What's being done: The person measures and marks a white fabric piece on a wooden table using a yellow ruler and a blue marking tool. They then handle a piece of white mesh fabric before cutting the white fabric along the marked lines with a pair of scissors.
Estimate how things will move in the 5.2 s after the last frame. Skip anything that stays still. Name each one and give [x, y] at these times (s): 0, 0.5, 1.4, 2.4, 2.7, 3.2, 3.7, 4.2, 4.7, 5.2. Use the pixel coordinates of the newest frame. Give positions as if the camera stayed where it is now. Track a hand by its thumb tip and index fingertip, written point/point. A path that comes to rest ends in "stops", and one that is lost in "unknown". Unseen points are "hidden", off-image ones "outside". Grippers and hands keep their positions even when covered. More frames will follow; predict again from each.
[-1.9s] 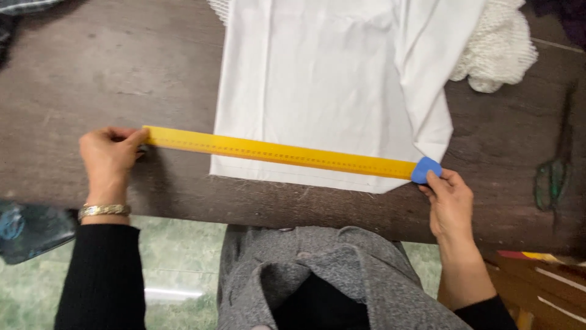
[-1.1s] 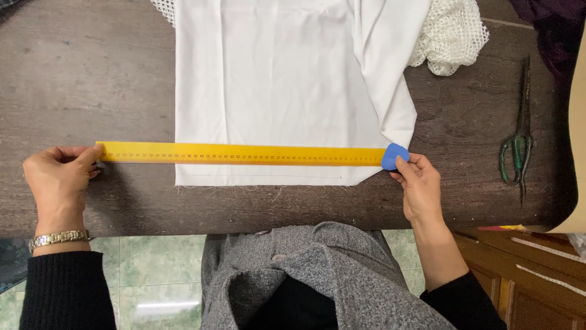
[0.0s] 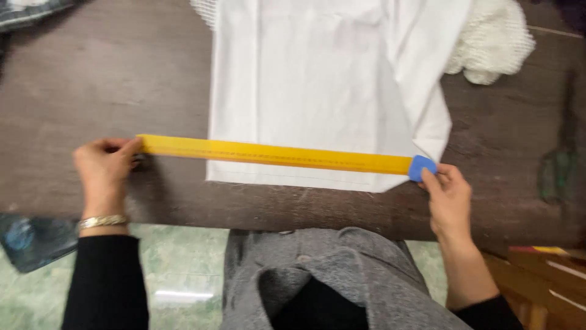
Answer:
blue tailor's chalk: [422, 169] [421, 168] [422, 169] [427, 165] [307, 134] [210, 135] [238, 139] [347, 139] [314, 144] [374, 149]
left hand: [140, 139]/[133, 145] [138, 135]/[132, 145] [146, 139]/[136, 145] [285, 206]/[284, 154] [287, 211]/[287, 158] [292, 211]/[283, 163] [289, 209]/[286, 159] [291, 203]/[288, 156] [315, 214]/[317, 160] [313, 209]/[322, 159]
right hand: [425, 170]/[431, 168] [425, 169]/[430, 168] [426, 169]/[430, 168] [429, 166]/[434, 162] [309, 137]/[312, 126] [212, 133]/[211, 130] [242, 139]/[242, 138] [352, 142]/[351, 136] [318, 144]/[315, 140] [381, 149]/[374, 146]

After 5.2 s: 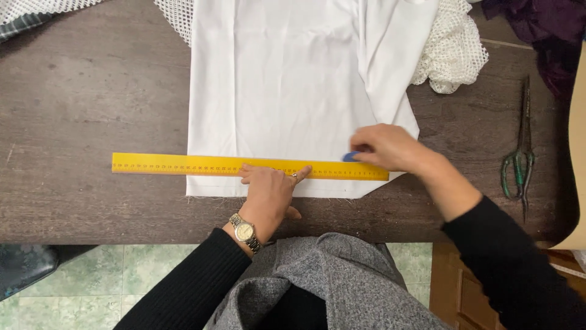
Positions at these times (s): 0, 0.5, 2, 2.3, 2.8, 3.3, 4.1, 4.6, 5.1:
yellow ruler: [251, 167] [252, 168] [243, 144] [253, 146] [252, 148] [251, 147] [248, 146] stops
blue tailor's chalk: [352, 157] [398, 166] [399, 151] stops
left hand: [297, 218]/[303, 168] [252, 182]/[244, 159] [97, 138]/[90, 148] [101, 139]/[95, 148] stops
right hand: [358, 157]/[352, 154] [400, 166]/[402, 161] [403, 152]/[410, 155] stops

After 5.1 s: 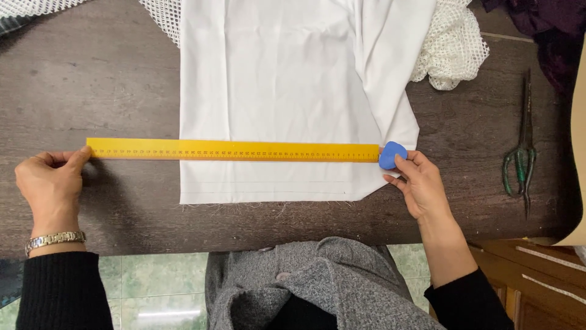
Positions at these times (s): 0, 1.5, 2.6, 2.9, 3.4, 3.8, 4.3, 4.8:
blue tailor's chalk: [393, 156] [391, 157] [393, 157] [392, 157] [392, 157] [392, 157] [398, 155] [363, 152]
left hand: [88, 147]/[78, 161] [88, 149]/[80, 161] [90, 147]/[81, 162] [89, 148]/[81, 161] [89, 150]/[82, 161] [89, 150]/[83, 161] [88, 150]/[77, 160] [245, 178]/[235, 158]
right hand: [395, 157]/[400, 158] [395, 158]/[399, 158] [396, 158]/[399, 159] [396, 159]/[400, 159] [396, 159]/[399, 159] [396, 159]/[399, 159] [400, 157]/[403, 156] [366, 154]/[368, 148]

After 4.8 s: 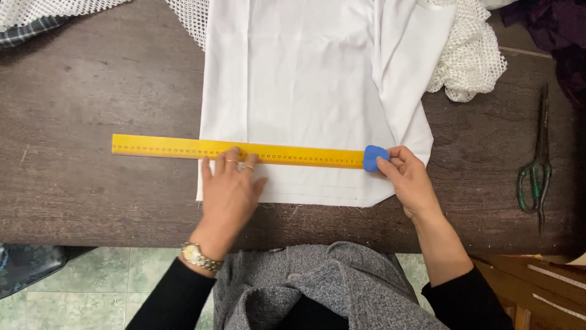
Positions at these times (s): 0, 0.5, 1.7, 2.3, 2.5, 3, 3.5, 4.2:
blue tailor's chalk: [375, 159] [258, 131] [322, 142] [323, 142] [332, 143] [398, 144] [403, 160] [411, 156]
left hand: [259, 178]/[251, 157] [284, 195]/[277, 161] [287, 199]/[286, 157] [317, 208]/[323, 162] [319, 204]/[328, 160] [310, 192]/[308, 164] [117, 149]/[90, 148] [104, 143]/[99, 149]
right hand: [379, 160]/[381, 155] [263, 134]/[263, 126] [326, 142]/[325, 138] [330, 141]/[327, 139] [339, 142]/[336, 141] [401, 149]/[404, 142] [407, 161]/[408, 162] [416, 159]/[418, 160]

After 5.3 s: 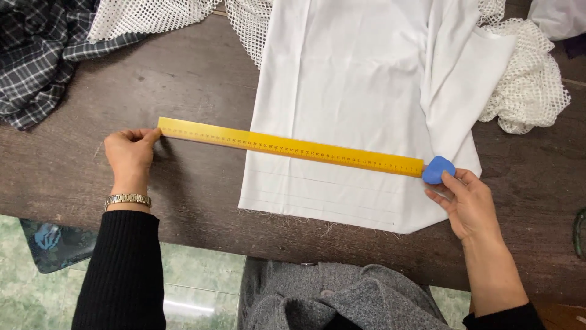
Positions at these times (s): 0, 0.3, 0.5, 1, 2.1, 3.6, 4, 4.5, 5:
blue tailor's chalk: [439, 171] [438, 170] [439, 171] [439, 170] [446, 171] [290, 131] [400, 143] [356, 142] [447, 152]
left hand: [160, 130]/[155, 135] [160, 128]/[155, 132] [160, 131]/[155, 134] [161, 133]/[156, 135] [157, 131]/[147, 131] [325, 199]/[324, 159] [328, 193]/[330, 153] [360, 206]/[364, 163] [360, 197]/[370, 160]
right hand: [443, 174]/[447, 174] [443, 173]/[448, 174] [444, 173]/[448, 174] [446, 173]/[448, 174] [450, 174]/[452, 173] [295, 130]/[295, 129] [406, 144]/[403, 140] [362, 141]/[358, 140] [456, 154]/[452, 147]

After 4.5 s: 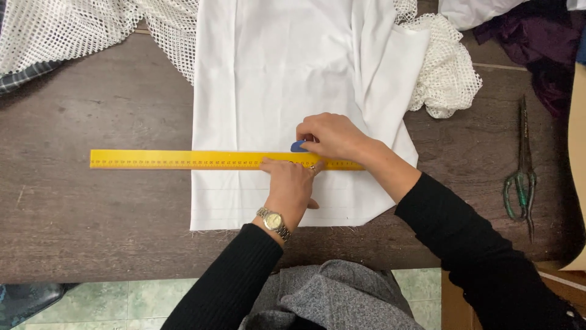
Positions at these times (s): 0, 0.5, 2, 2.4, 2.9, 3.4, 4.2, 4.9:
yellow ruler: [231, 160] [232, 160] [237, 160] [232, 163] [201, 128] [209, 142] [216, 143] [197, 141]
blue tailor's chalk: [300, 147] [384, 146] [429, 200] [432, 206] [432, 204] [431, 204] [437, 204] [362, 157]
left hand: [315, 208]/[312, 166] [314, 199]/[319, 161] [198, 169]/[196, 146] [200, 167]/[195, 156] [163, 132]/[162, 127] [183, 141]/[178, 136] stops
right hand: [307, 145]/[303, 144] [391, 146]/[388, 140] [434, 206]/[436, 208] [436, 212]/[436, 214] [436, 212]/[435, 215] [434, 210]/[435, 214] [438, 210]/[439, 213] [365, 159]/[367, 163]

